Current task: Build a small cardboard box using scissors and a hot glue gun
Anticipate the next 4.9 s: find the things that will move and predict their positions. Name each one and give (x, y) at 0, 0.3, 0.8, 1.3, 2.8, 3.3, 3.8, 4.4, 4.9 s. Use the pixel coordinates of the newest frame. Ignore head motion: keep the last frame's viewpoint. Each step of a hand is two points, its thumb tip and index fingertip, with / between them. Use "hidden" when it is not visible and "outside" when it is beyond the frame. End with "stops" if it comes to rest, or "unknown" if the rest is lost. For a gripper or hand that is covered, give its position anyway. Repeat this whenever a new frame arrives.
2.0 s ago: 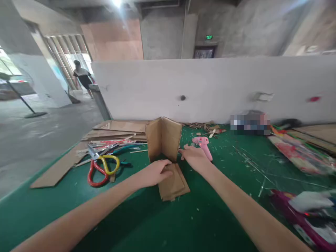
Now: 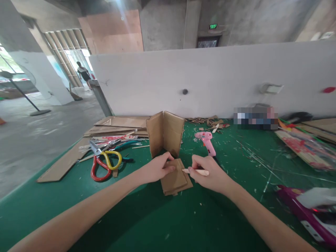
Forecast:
small plain cardboard square: (174, 178) (174, 177) (173, 167) (175, 156) (177, 163) (177, 161) (176, 159) (176, 159) (173, 153)
cardboard piece with white lines: (180, 181) (180, 181) (178, 164) (180, 153) (181, 161) (180, 162) (179, 157) (179, 156) (176, 150)
pale marking pencil: (197, 172) (200, 180) (203, 161) (205, 152) (201, 159) (215, 153) (208, 162) (206, 164) (207, 175)
left hand: (176, 167)/(174, 164) (176, 167)/(174, 164) (174, 157)/(171, 159) (170, 147)/(169, 148) (176, 156)/(177, 157) (175, 154)/(177, 154) (175, 153)/(175, 148) (174, 152)/(175, 146) (170, 148)/(170, 143)
right hand: (191, 170)/(198, 173) (196, 178)/(202, 181) (205, 154)/(197, 158) (193, 158)/(196, 144) (187, 158)/(186, 153) (208, 148)/(203, 150) (200, 157)/(196, 154) (197, 161)/(193, 154) (197, 170)/(191, 170)

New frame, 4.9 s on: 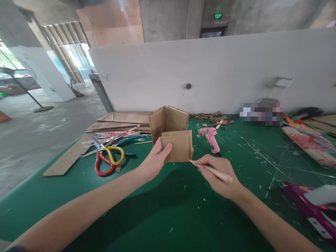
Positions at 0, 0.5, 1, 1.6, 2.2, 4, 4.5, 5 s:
small plain cardboard square: (176, 148) (178, 148) (179, 150) (188, 151) (178, 174) (168, 203) stops
cardboard piece with white lines: (180, 145) (182, 146) (182, 147) (194, 145) (194, 151) (184, 185) (188, 175) (186, 155)
pale marking pencil: (212, 171) (219, 160) (212, 164) (227, 158) (227, 157) (196, 150) (206, 158) (206, 158)
left hand: (173, 143)/(173, 138) (172, 143)/(176, 141) (175, 145)/(175, 141) (178, 147)/(175, 148) (171, 168)/(169, 169) (177, 184)/(184, 170) (180, 177)/(186, 156) (182, 158)/(181, 142)
right hand: (201, 165)/(195, 166) (206, 151)/(199, 151) (192, 156)/(200, 171) (205, 153)/(216, 165) (209, 152)/(222, 162) (193, 150)/(190, 156) unknown

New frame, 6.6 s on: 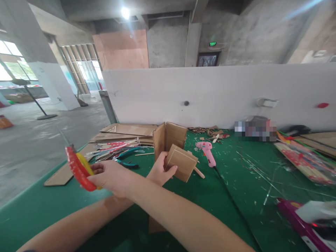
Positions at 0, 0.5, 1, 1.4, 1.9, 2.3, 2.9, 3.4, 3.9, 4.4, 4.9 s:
cardboard piece with white lines: (182, 163) (163, 136) (150, 108) (154, 106) (176, 123) (173, 117) (173, 122) (173, 123) (173, 124) (173, 123) (172, 120)
red and yellow scissors: (78, 165) (204, 141) (192, 144) (189, 150) (199, 158) (197, 158) (197, 159) (198, 161) (197, 158) (197, 155) (193, 149)
left hand: (178, 167)/(173, 158) (164, 139)/(156, 132) (152, 111)/(144, 107) (157, 113)/(146, 107) (179, 126)/(170, 121) (177, 122)/(170, 116) (176, 125)/(168, 121) (176, 127)/(169, 121) (177, 128)/(170, 122) (176, 127)/(170, 121) (175, 124)/(168, 118)
right hand: (72, 185)/(82, 174) (193, 151)/(193, 164) (186, 160)/(181, 157) (187, 164)/(179, 159) (196, 171)/(186, 167) (194, 169)/(184, 166) (197, 165)/(185, 168) (195, 165)/(192, 173) unknown

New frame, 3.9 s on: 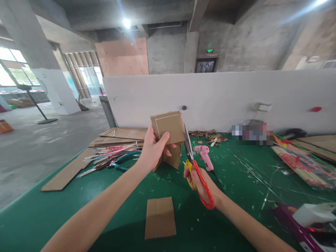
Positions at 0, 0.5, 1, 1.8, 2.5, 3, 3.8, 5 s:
cardboard piece with white lines: (168, 129) (168, 128) (167, 125) (173, 131) (173, 131) (164, 120) (186, 133) (167, 120)
red and yellow scissors: (193, 161) (193, 158) (189, 153) (192, 154) (194, 154) (192, 158) (216, 139) (197, 147)
thin cardboard strip: hidden hidden hidden hidden hidden (179, 117) (175, 131) (150, 128)
left hand: (172, 133)/(165, 127) (171, 131)/(166, 126) (170, 129)/(164, 123) (176, 135)/(170, 130) (175, 135)/(169, 130) (159, 126)/(159, 121) (185, 142)/(183, 139) (168, 131)/(165, 124)

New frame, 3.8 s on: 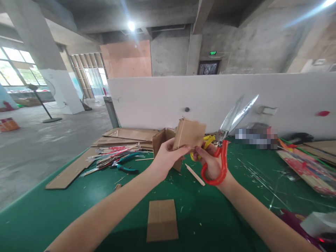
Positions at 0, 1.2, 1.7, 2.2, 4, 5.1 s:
cardboard piece with white lines: (190, 135) (172, 122) (168, 121) (167, 121) (178, 132) (182, 140)
red and yellow scissors: (222, 142) (202, 150) hidden hidden (199, 158) (199, 159)
thin cardboard strip: (180, 133) (155, 130) (152, 125) (151, 124) (161, 132) (166, 138)
left hand: (189, 145)/(188, 141) (173, 133)/(170, 125) (167, 130)/(166, 123) (166, 130)/(166, 123) (177, 140)/(175, 134) (181, 146)/(179, 140)
right hand: (196, 146)/(197, 148) (196, 155)/(187, 158) unknown

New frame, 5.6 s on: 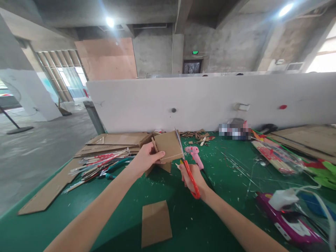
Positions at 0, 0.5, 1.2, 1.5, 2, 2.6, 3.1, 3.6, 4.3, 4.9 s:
cardboard piece with white lines: (169, 146) (171, 151) (186, 149) (203, 141) (206, 140) (220, 135) (230, 132) (195, 149) (168, 169) (155, 138)
red and yellow scissors: (185, 162) (186, 165) (209, 154) (223, 151) (229, 150) (249, 152) (256, 151) (216, 153) (185, 163) (177, 163)
L-shaped joined cardboard panels: (160, 162) (160, 162) (160, 162) (160, 162) (160, 162) (160, 162) (156, 156) (129, 157) stops
thin cardboard strip: (154, 145) (157, 146) (140, 131) (167, 148) stops
left hand: (167, 152)/(166, 146) (169, 157)/(168, 150) (152, 138)/(154, 139) (180, 180)/(181, 180) (183, 152)/(179, 145) unknown
right hand: (179, 166)/(183, 178) (180, 165)/(183, 180) (192, 155)/(192, 163) (205, 147)/(202, 158) (209, 147)/(207, 156) (222, 145)/(219, 150) (232, 143)/(228, 145) (199, 153)/(199, 162) (178, 170)/(183, 178) (172, 165)/(166, 169)

